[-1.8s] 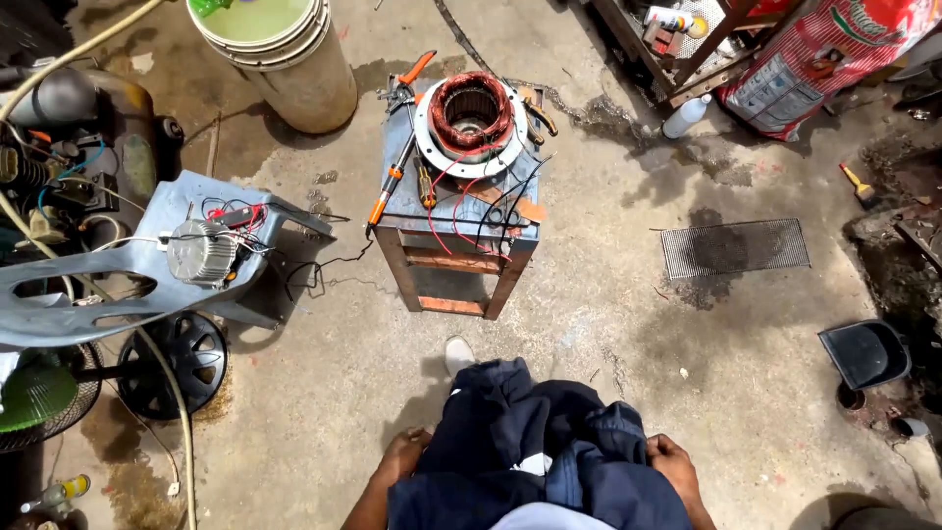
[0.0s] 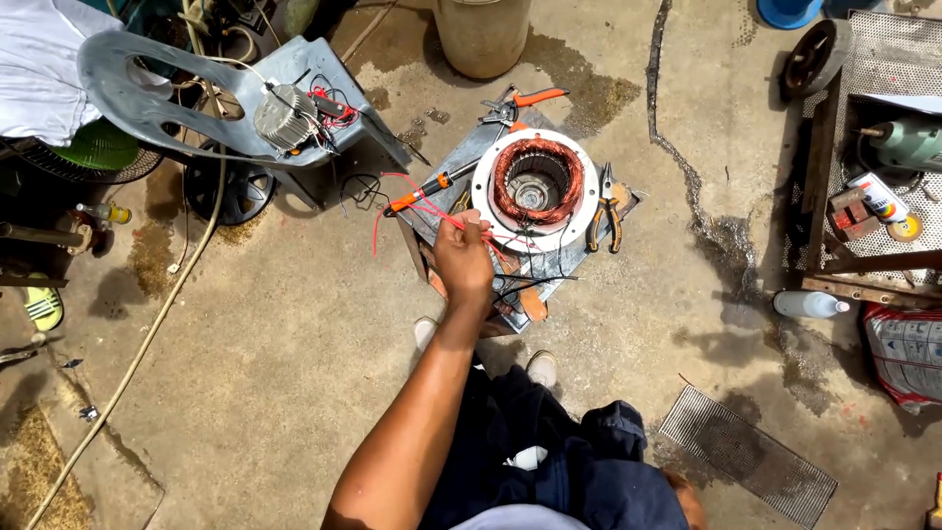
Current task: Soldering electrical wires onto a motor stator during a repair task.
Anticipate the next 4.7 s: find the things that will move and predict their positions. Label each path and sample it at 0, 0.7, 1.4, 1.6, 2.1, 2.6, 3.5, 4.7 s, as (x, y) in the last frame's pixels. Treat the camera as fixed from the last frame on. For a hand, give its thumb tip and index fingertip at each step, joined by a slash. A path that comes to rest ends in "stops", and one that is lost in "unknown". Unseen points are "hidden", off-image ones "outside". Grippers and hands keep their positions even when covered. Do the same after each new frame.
red lead wires: (442, 215) (493, 150) (493, 169) (505, 166) stops
left hand: (472, 216)/(475, 209) (477, 172)/(493, 162) (481, 183)/(478, 167) (480, 167)/(460, 149) (522, 264)/(507, 267) (496, 260)/(493, 265) (531, 309)/(526, 299) (543, 301)/(541, 297)

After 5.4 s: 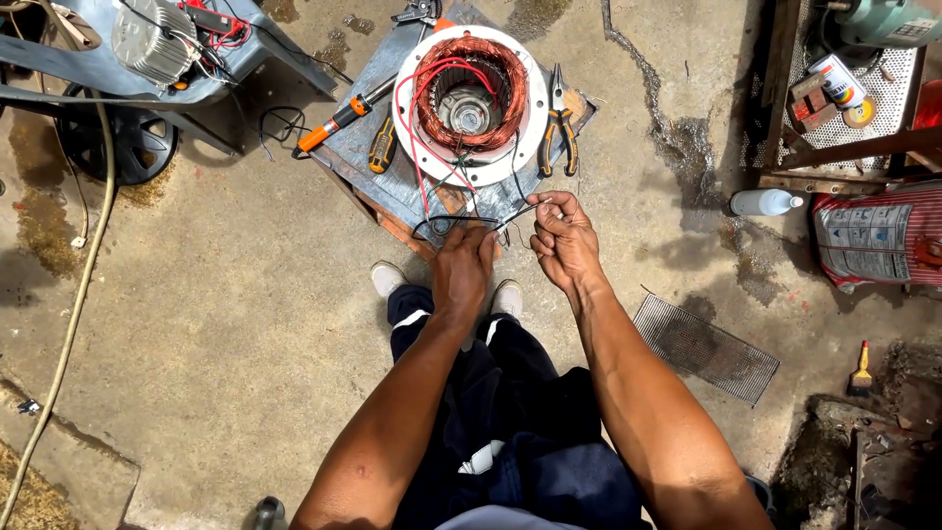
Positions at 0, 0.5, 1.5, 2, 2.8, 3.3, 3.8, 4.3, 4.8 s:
orange and black soldering iron: (349, 113) (349, 113) (349, 113) (349, 113) (347, 111) (387, 100) (183, 246) (294, 407) (337, 392)
thin solder wire: (548, 208) (547, 203) (640, 249) hidden hidden hidden hidden (592, 323) (541, 345)
black lead wire: (483, 224) (481, 216) (461, 247) stops
left hand: (498, 231)/(493, 233) (492, 237)/(481, 229) (386, 374)/(374, 369) (364, 348)/(375, 362) (352, 149)/(350, 134) (399, 119)/(393, 108) (255, 262)/(249, 239) (330, 393)/(320, 371) (360, 390)/(351, 372)
right hand: (541, 202)/(543, 193) (545, 198)/(550, 197) (634, 267)/(624, 263) (625, 389)/(624, 382) (553, 469)/(554, 462) unknown

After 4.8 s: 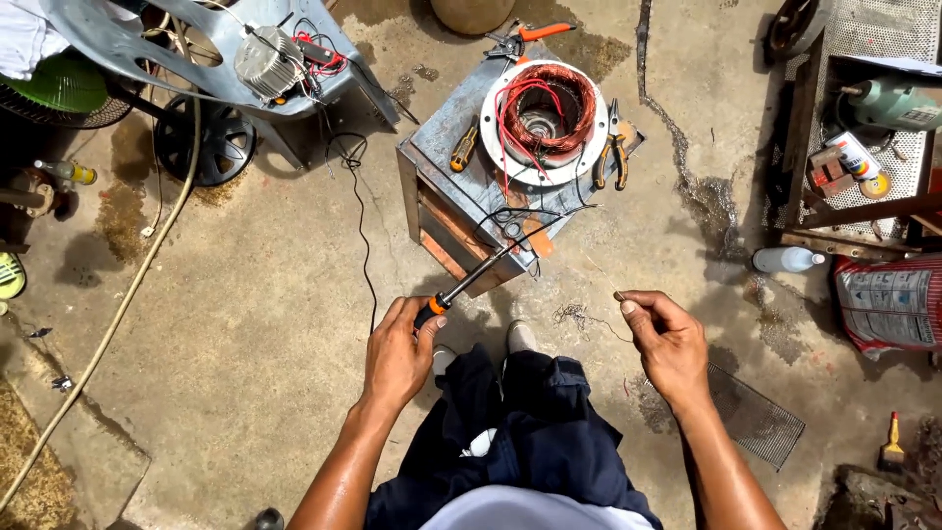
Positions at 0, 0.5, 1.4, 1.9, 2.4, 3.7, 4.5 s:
orange and black soldering iron: (443, 300) (441, 274) stops
thin solder wire: (612, 299) (560, 232) (544, 219) stops
left hand: (444, 321)/(435, 308) (446, 280)/(437, 274) (453, 275)/(441, 266) (453, 275)/(441, 265) stops
right hand: (626, 309)/(619, 300) (571, 246)/(565, 237) (555, 229)/(547, 224) stops

